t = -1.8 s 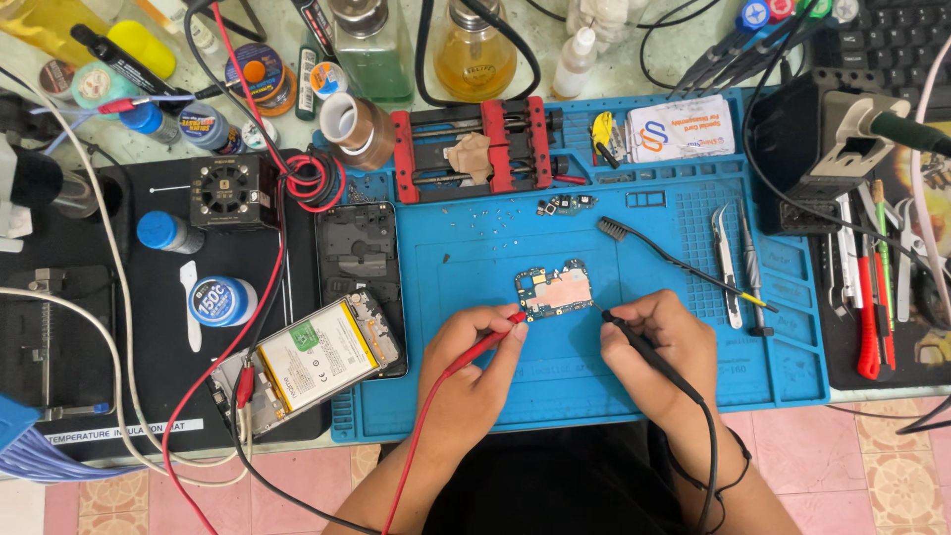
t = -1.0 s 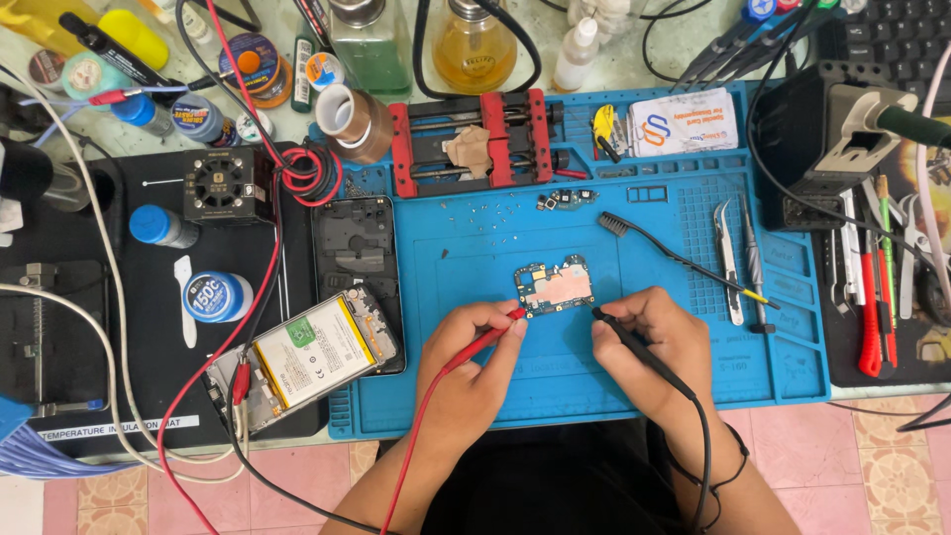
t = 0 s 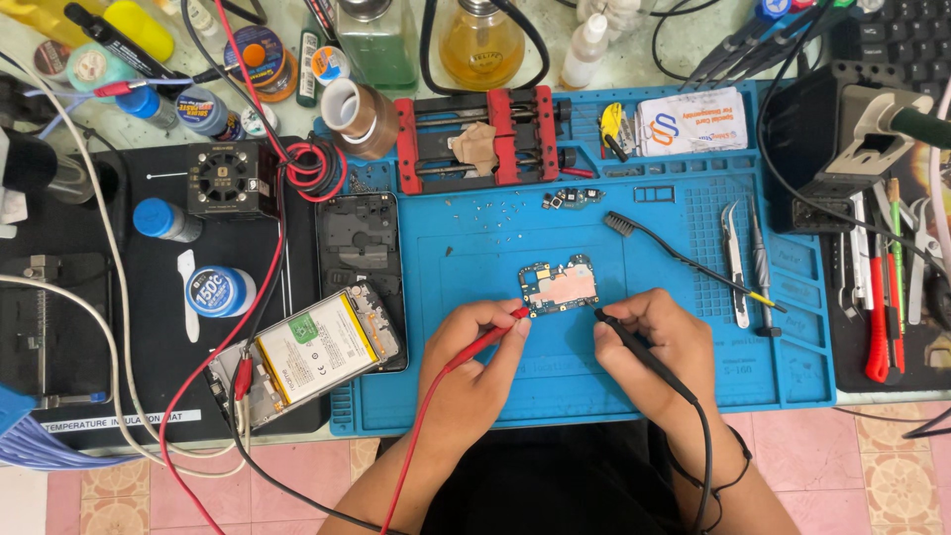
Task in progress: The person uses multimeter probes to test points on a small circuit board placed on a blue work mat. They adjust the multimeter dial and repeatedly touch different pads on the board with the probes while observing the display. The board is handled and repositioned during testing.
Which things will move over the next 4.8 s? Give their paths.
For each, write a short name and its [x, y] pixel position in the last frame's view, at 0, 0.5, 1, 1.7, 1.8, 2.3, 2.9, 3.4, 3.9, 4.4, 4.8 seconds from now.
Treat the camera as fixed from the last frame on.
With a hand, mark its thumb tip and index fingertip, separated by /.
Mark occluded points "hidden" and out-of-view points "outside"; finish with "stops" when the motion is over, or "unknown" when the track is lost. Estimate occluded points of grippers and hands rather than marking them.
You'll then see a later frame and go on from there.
red multimeter probe: [484, 340] [486, 340] [479, 324] [472, 303] [476, 297] [480, 307] [483, 304] [486, 306] stops
black multimeter probe: [640, 349] [643, 350] [637, 347] [608, 320] [612, 326] [646, 345] [603, 366] [604, 368] [606, 370] stops
left hand: [523, 327]/[511, 321] [524, 326]/[511, 320] [527, 316]/[513, 308] [524, 299]/[507, 290] [525, 293]/[509, 286] [529, 298]/[511, 291] [530, 301]/[509, 294] stops
right hand: [599, 330]/[612, 318] [599, 330]/[611, 318] [596, 334]/[601, 308] [557, 324]/[562, 275] [560, 325]/[559, 279] [595, 332]/[585, 297] [560, 345]/[576, 329] stops

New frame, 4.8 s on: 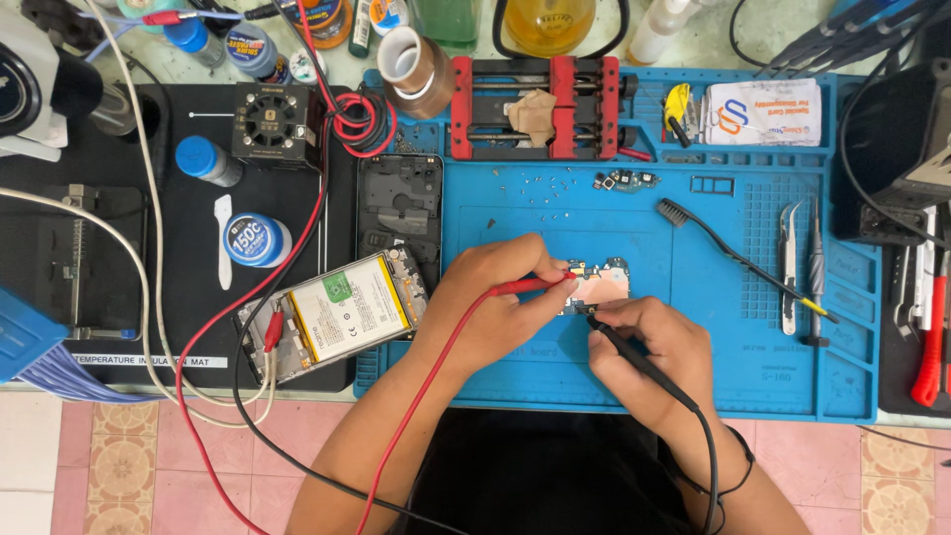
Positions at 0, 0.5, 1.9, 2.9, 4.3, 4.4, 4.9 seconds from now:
small phone circuit board: [596, 285] [596, 285] [596, 285] [596, 285] [552, 293] [549, 294] [605, 269]
red multimeter probe: [528, 285] [527, 287] [524, 291] [525, 292] [482, 300] [480, 304] [497, 306]
black multimeter probe: [640, 361] [634, 358] [619, 360] [616, 360] [561, 321] [559, 327] [663, 293]
left hand: [572, 288]/[548, 278] [571, 288]/[544, 281] [568, 287]/[549, 282] [567, 290]/[549, 282] [540, 287]/[506, 280] [537, 287]/[503, 280] [560, 292]/[534, 283]
right hand: [595, 336]/[606, 319] [591, 335]/[605, 318] [577, 342]/[588, 325] [575, 344]/[587, 322] [528, 312]/[570, 266] [532, 311]/[570, 267] [625, 266]/[641, 232]

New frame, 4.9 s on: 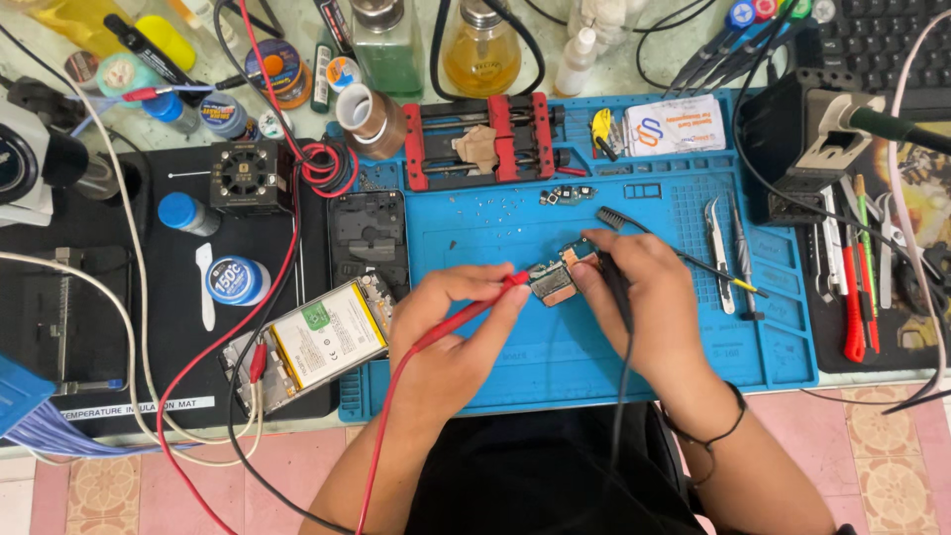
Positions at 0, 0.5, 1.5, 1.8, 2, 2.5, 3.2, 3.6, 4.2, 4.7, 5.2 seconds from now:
red multimeter probe: [465, 315] [483, 309] [480, 313] [482, 313] [482, 312] [483, 312] [479, 311] [480, 310] [479, 310] [478, 314] [490, 305]
black multimeter probe: [617, 290] [611, 311] [653, 334] [672, 323] [667, 321] [661, 322] [654, 321] [660, 323] [653, 323] [654, 327] [663, 315]
right hand: [580, 269]/[589, 238] [567, 297]/[578, 251] [607, 320]/[610, 310] [624, 303]/[632, 294] [618, 302]/[625, 293] [616, 302]/[623, 295] [610, 302]/[616, 294] [616, 303]/[622, 295] [611, 305]/[616, 297] [611, 307]/[617, 297] [620, 297]/[624, 288]

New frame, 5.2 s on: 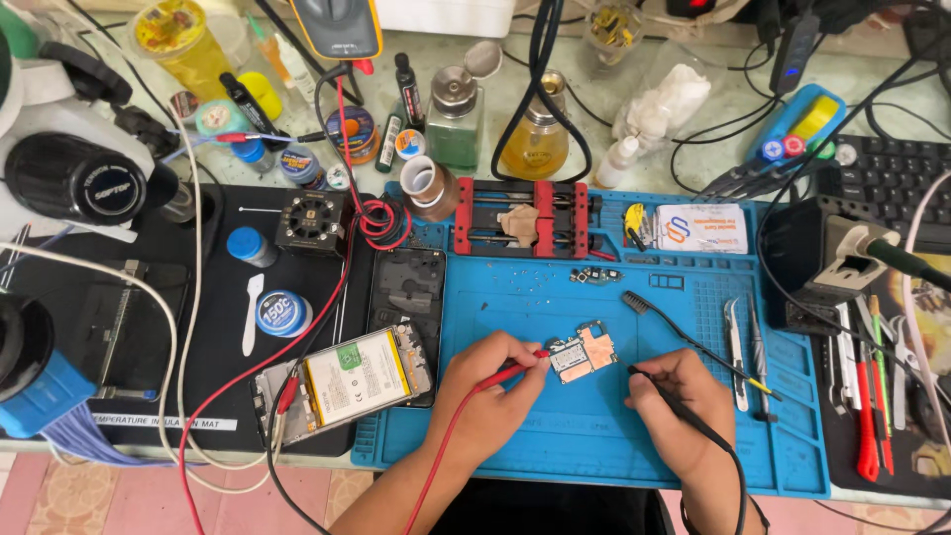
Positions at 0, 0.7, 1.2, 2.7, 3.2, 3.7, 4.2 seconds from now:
black multimeter probe: [676, 406] [657, 409] [658, 414] stops
right hand: [635, 380]/[639, 372] [617, 384]/[626, 377] stops

